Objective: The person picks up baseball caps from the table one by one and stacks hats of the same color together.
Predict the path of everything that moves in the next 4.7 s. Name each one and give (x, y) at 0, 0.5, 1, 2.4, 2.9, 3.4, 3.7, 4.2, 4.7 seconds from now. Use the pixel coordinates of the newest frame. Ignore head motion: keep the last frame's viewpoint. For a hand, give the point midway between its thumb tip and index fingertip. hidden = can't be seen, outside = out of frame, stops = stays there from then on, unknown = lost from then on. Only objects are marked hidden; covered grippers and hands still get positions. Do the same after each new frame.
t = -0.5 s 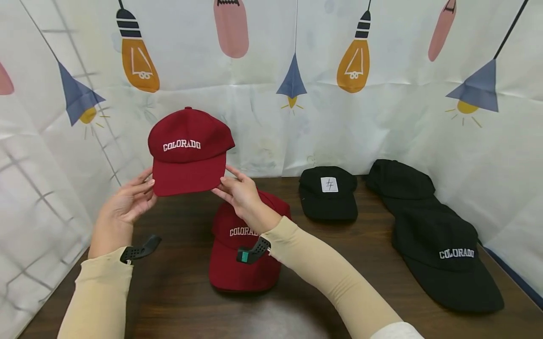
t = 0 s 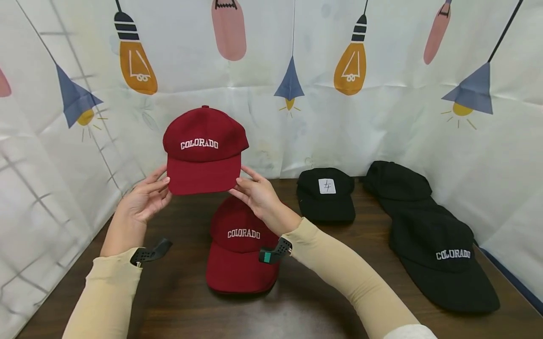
red Colorado cap: (204, 151) (218, 152) (227, 156) (250, 174) (251, 183) (253, 190) (253, 194) (253, 199) (253, 206)
left hand: (156, 172) (170, 173) (183, 179) (205, 194) (207, 201) (206, 205) (206, 208) (205, 213) (206, 217)
right hand: (229, 171) (243, 173) (254, 177) (276, 196) (277, 207) (276, 213) (275, 216) (274, 223) (274, 227)

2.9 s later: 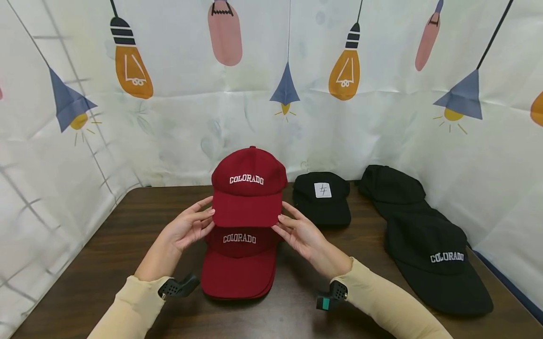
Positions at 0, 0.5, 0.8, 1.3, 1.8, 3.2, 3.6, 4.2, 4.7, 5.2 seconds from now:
red Colorado cap: (248, 186) (249, 193) (249, 197) (249, 203) (249, 209) (246, 221) (245, 226) (245, 228) (245, 230) (243, 234)
left hand: (203, 205) (201, 209) (202, 212) (201, 217) (202, 221) (200, 237) (199, 241) (200, 237) (199, 237) (198, 242)
right hand: (273, 210) (272, 217) (272, 220) (271, 226) (271, 230) (270, 239) (269, 244) (270, 242) (268, 245) (267, 247)

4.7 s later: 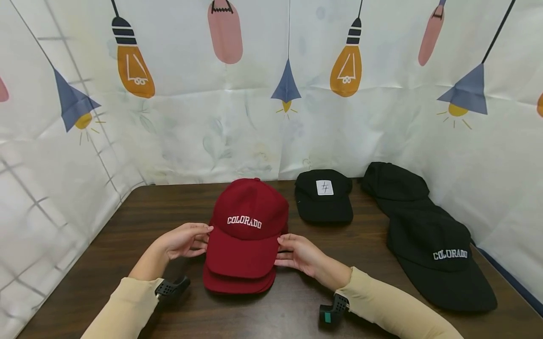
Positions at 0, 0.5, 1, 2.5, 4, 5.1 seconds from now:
left hand: (201, 234) (200, 240) (199, 246) (194, 228) (307, 190) (289, 200)
right hand: (269, 242) (268, 244) (267, 246) (288, 239) (343, 189) (344, 197)

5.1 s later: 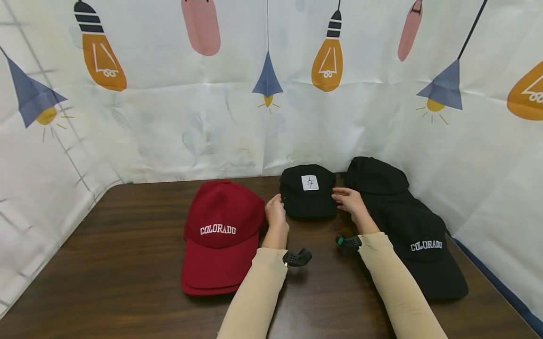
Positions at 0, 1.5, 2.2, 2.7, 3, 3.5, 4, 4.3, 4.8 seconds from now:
black cap with white label: (309, 192) (319, 195) (319, 201) (318, 211) (316, 214) (314, 221) (312, 230) (311, 234) (310, 240)
left hand: (271, 197) (280, 206) (282, 213) (280, 222) (279, 226) (276, 233) (273, 242) (271, 248) (270, 254)
right hand: (327, 193) (338, 193) (340, 198) (340, 207) (338, 210) (335, 218) (334, 226) (333, 231) (332, 237)

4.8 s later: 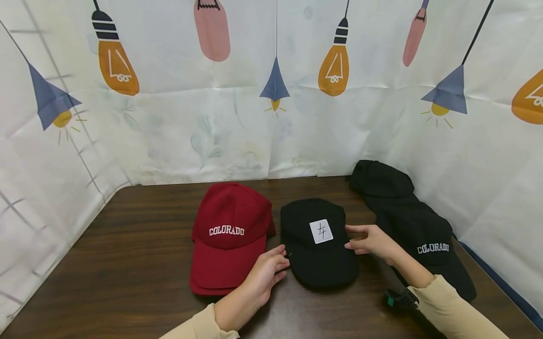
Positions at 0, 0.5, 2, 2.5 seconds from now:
left hand: (278, 255) (277, 258) (282, 247) (306, 232)
right hand: (339, 239) (340, 240) (352, 224) (372, 214)

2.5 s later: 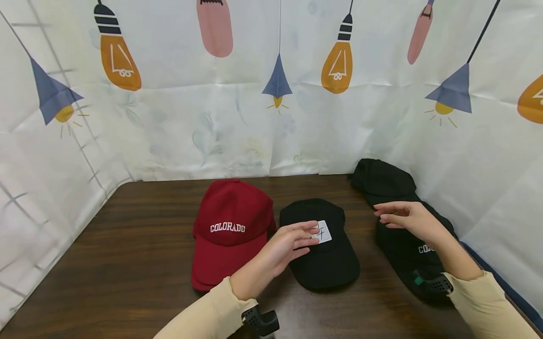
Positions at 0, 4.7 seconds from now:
black Colorado cap: (420, 250) (396, 211)
left hand: (307, 230) (349, 208)

